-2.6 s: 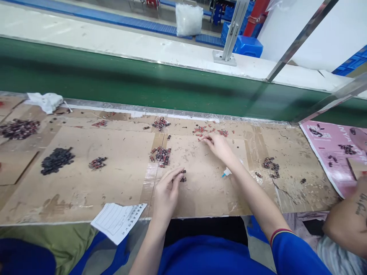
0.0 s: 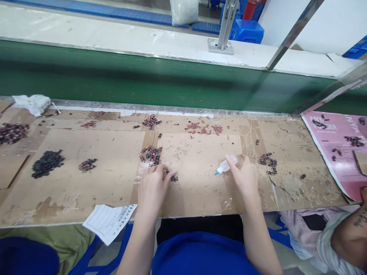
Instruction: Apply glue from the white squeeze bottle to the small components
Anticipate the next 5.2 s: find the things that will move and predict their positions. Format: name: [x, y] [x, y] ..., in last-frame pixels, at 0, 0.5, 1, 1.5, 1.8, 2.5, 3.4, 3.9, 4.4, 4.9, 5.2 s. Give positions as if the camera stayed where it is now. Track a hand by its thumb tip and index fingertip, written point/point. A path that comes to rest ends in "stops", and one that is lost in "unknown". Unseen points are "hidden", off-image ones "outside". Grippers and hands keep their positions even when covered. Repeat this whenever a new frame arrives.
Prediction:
white squeeze glue bottle with blue tip: [227, 164] [235, 168] [232, 175] [226, 176] [227, 175] [228, 176] [233, 169] stops
small black component: [174, 179] [203, 175] [202, 177] [203, 178] [203, 178] [203, 178] [182, 172] [192, 169] [198, 176] [200, 176] [219, 176]
left hand: [169, 170]/[166, 170] [201, 176]/[205, 177] [200, 179]/[203, 175] [199, 179]/[201, 177] [200, 179]/[202, 178] [199, 177]/[202, 177] [181, 174]/[185, 172] [189, 172]/[192, 169] [194, 177]/[199, 176] [197, 178]/[201, 176] [216, 180]/[216, 173]
right hand: [226, 157]/[240, 155] [234, 161]/[232, 168] [229, 170]/[230, 179] [222, 172]/[221, 178] [223, 172]/[222, 178] [225, 171]/[226, 179] [220, 133]/[219, 134] [201, 168]/[192, 168] [199, 176]/[197, 168] [201, 175]/[199, 170] [223, 177]/[216, 176]

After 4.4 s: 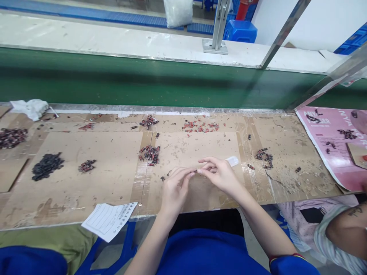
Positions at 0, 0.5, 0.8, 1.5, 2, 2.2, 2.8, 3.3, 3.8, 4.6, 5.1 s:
white squeeze glue bottle with blue tip: [232, 161] [232, 161] [232, 161] [232, 161] [232, 161] [232, 161] [238, 167] [251, 177] [228, 175] [218, 177] [219, 177]
small black component: [196, 171] [197, 171] [215, 171] hidden hidden hidden hidden hidden hidden hidden hidden
small black component: [173, 178] [173, 178] [173, 178] [173, 178] [173, 178] [173, 178] hidden hidden [196, 179] stops
bunch of tiny red pieces: [201, 127] [201, 127] [201, 127] [207, 128] [208, 149] [206, 152] stops
left hand: [192, 173]/[197, 172] [195, 174]/[199, 172] [214, 175]/[214, 169] [206, 141]/[201, 128] [206, 159]/[210, 153] [205, 140]/[209, 134] [194, 159]/[202, 155] [171, 176]/[178, 176] [195, 180]/[196, 173] stops
right hand: [197, 172]/[195, 164] [199, 171]/[197, 166] [220, 172]/[213, 172] [213, 129]/[213, 121] [210, 151]/[204, 152] [220, 161]/[214, 151] [232, 174]/[230, 164] [249, 177]/[244, 172] [224, 172]/[224, 177] [213, 175]/[214, 178] [215, 173]/[216, 177]

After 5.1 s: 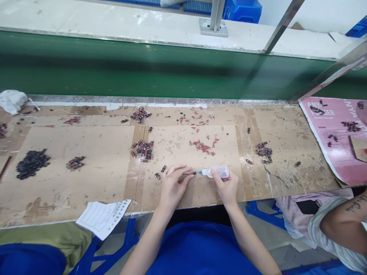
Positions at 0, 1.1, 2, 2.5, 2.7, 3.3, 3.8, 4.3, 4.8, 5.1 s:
white squeeze glue bottle with blue tip: [217, 173] [221, 170] [221, 170] [221, 170] [221, 170] [221, 170] [221, 170] [221, 170] [229, 171] [224, 168]
small black component: [193, 173] [181, 172] [187, 173] [194, 174] [195, 174] [196, 176] [206, 174] hidden hidden hidden
small black component: [163, 168] [163, 168] [163, 168] [163, 168] [163, 168] [163, 168] [163, 168] [163, 169] [195, 171] [194, 172]
left hand: [191, 173]/[192, 171] [178, 173]/[182, 171] [185, 176]/[187, 173] [193, 177]/[194, 174] [193, 177]/[195, 174] [200, 178]/[199, 175] [205, 177]/[206, 176] [169, 165]/[166, 164] [193, 172]/[196, 173] [191, 174]/[194, 171]
right hand: [212, 169]/[213, 173] [222, 157]/[224, 152] [219, 152]/[218, 155] [202, 176]/[197, 176] [203, 175]/[196, 177] [204, 179]/[198, 180] [206, 177]/[205, 175] [230, 170]/[234, 154] [228, 174]/[229, 168] [225, 167]/[220, 166]

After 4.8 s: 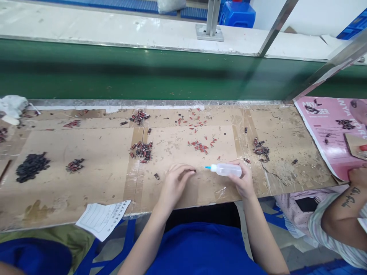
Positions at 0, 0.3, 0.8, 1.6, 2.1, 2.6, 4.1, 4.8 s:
white squeeze glue bottle with blue tip: [227, 170] [222, 167] [215, 168] [214, 169] [216, 168] [213, 169] hidden [213, 169]
small black component: [194, 170] [192, 172] [193, 170] [193, 170] [185, 168] [174, 171] [197, 170] hidden
left hand: [191, 171]/[195, 173] [190, 174]/[192, 171] [190, 173]/[191, 171] [189, 172]/[191, 172] [180, 169]/[184, 168] [172, 172]/[175, 170] [197, 173]/[199, 172] [156, 176]/[152, 176]
right hand: [226, 173]/[227, 167] [222, 165]/[218, 165] [211, 167]/[211, 169] [210, 167]/[210, 169] [211, 168]/[213, 163] [212, 147]/[214, 146] [198, 173]/[196, 170] [213, 176]/[213, 162]

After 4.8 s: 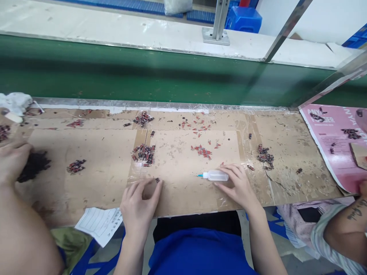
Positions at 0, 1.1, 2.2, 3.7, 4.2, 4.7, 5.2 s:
white squeeze glue bottle with blue tip: [216, 176] [215, 174] [214, 174] [206, 199] stops
small black component: [157, 180] [192, 176] [192, 175] [208, 180] [210, 183] [212, 185] [214, 197]
left hand: [158, 181]/[154, 181] [190, 178]/[192, 176] [189, 178]/[191, 176] [202, 184]/[209, 179] [201, 184]/[211, 182] [209, 187]/[214, 185] [212, 201]/[215, 201]
right hand: [216, 184]/[217, 169] [212, 173]/[215, 175] [212, 173]/[214, 175] [214, 182]/[208, 175] [210, 186]/[208, 186] [213, 188]/[210, 186] [216, 201]/[214, 199]

